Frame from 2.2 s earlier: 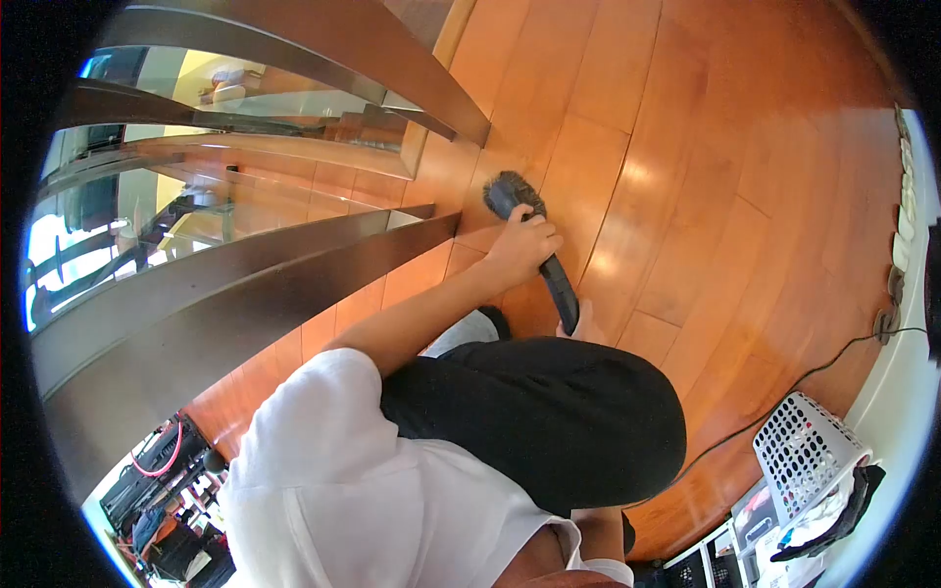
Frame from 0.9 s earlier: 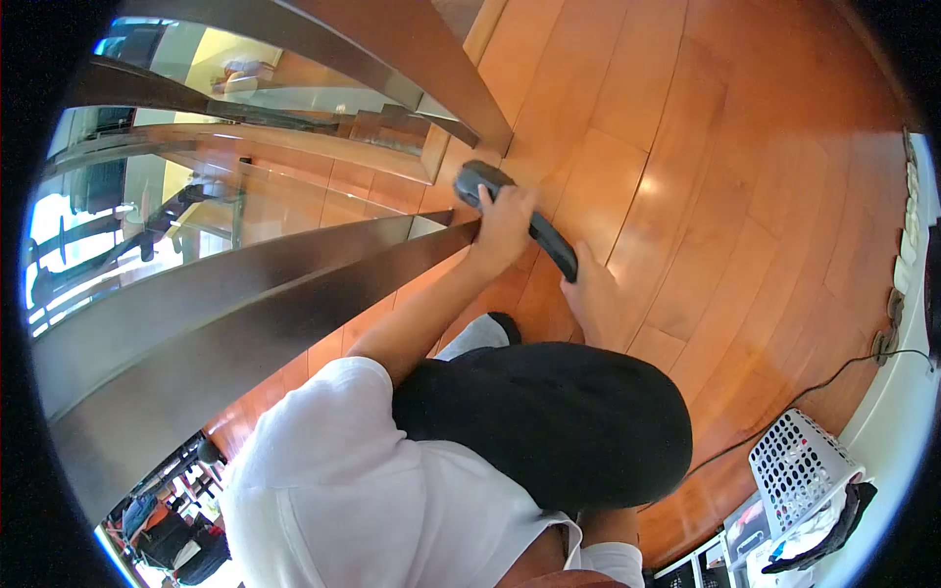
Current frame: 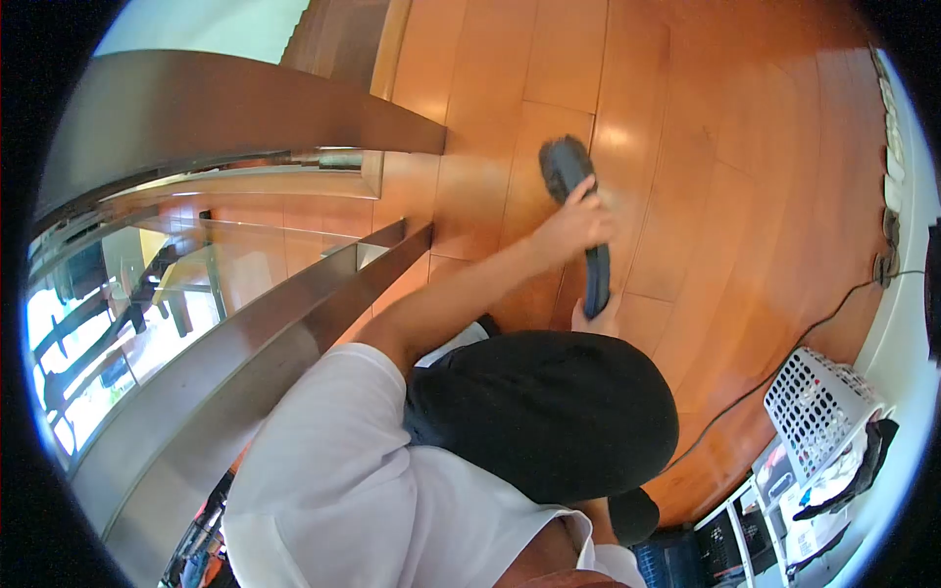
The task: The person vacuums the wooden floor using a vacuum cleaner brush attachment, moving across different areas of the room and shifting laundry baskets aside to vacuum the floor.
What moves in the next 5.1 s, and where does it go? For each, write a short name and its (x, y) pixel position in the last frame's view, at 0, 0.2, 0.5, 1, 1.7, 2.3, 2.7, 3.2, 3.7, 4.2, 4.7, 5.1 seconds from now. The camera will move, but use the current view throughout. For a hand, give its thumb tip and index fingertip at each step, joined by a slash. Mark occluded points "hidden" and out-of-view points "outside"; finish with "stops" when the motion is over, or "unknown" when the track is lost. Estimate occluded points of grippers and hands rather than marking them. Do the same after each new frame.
black vacuum hose wand with brush attachment: (588, 215) (619, 151) (616, 158) (590, 257) (668, 245) (707, 262) (737, 350) (702, 407) (773, 359) (763, 371) (748, 403) (774, 347)
left hand: (595, 234)/(605, 237) (620, 165)/(637, 166) (620, 162)/(636, 164) (599, 288)/(603, 286) (665, 268)/(671, 268) (662, 193)/(664, 138) (656, 195)/(662, 139) (655, 196)/(661, 140) (633, 170)/(642, 133) (863, 375)/(880, 339) (856, 408)/(869, 383) (845, 431)/(857, 404)
right hand: (585, 301)/(605, 293) (611, 234)/(631, 228) (612, 211)/(628, 203) (582, 318)/(598, 311) (650, 303)/(666, 304) (680, 318)/(691, 318) (722, 403)/(730, 397) (672, 452)/(685, 447) (747, 391)/(753, 390) (738, 401)/(742, 398) (727, 437)/(733, 429) (756, 386)/(762, 379)

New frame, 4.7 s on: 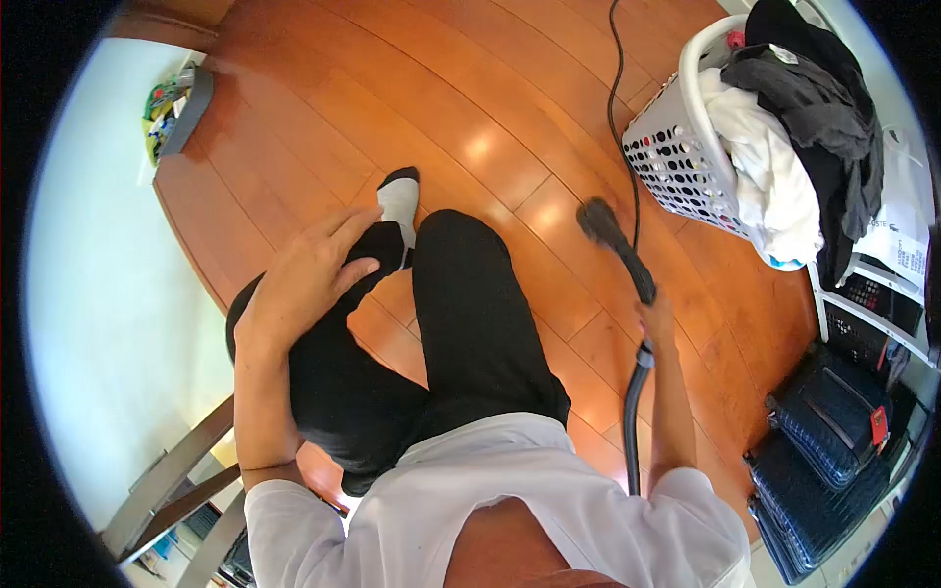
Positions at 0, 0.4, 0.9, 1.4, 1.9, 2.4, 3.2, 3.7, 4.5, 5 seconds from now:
black vacuum hose wand with brush attachment: (623, 250) (572, 187) (478, 105) (485, 152) (511, 208) (431, 138) (421, 138) (612, 230) (693, 382) (667, 316)
left hand: (370, 273)/(377, 216) (403, 293)/(425, 227) (402, 302)/(423, 244) (378, 298)/(394, 236) (371, 311)/(383, 253) (367, 331)/(377, 273) (379, 345)/(393, 285) (438, 311)/(471, 240) (735, 50)/(743, 32) (721, 52)/(728, 39)
right hand: (637, 300)/(644, 283) (595, 237)/(603, 219) (492, 136)/(503, 128) (503, 189)/(515, 178) (529, 257)/(540, 238) (451, 164)/(464, 155) (455, 164)/(463, 153) (614, 281)/(628, 271) (660, 412)/(655, 421) (652, 348)/(669, 343)

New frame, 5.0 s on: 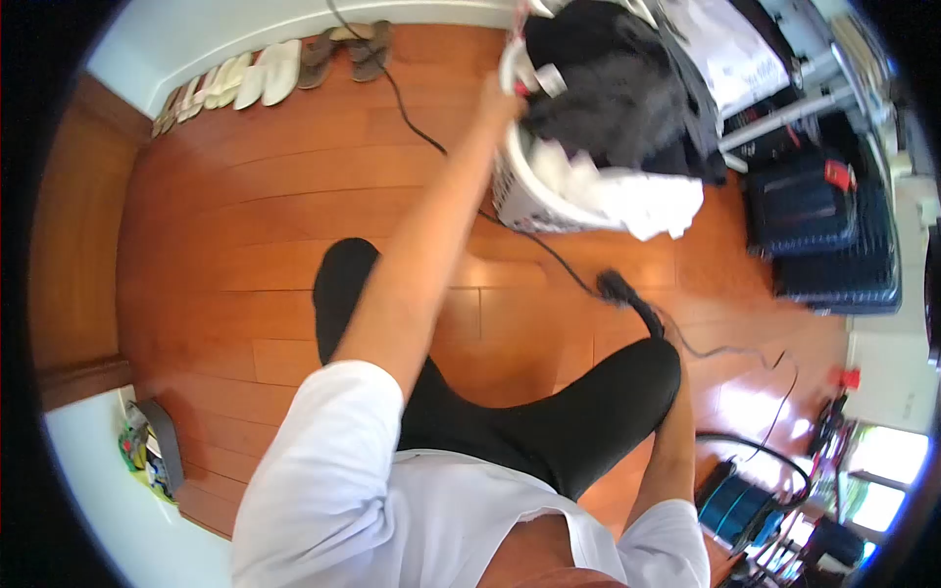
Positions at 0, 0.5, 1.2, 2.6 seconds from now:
black vacuum hose wand with brush attachment: (637, 303) (649, 229) (624, 226) (621, 209)
white laundry basket piled with black and white clothes: (595, 132) (457, 56) (427, 40) (457, 6)
left hand: (523, 107)/(517, 87) (386, 75)/(361, 55) (359, 43)/(327, 27) (511, 33)/outside
right hand: (647, 332)/(654, 316) (651, 287)/(661, 284) (631, 277)/(643, 264) (621, 246)/(628, 244)

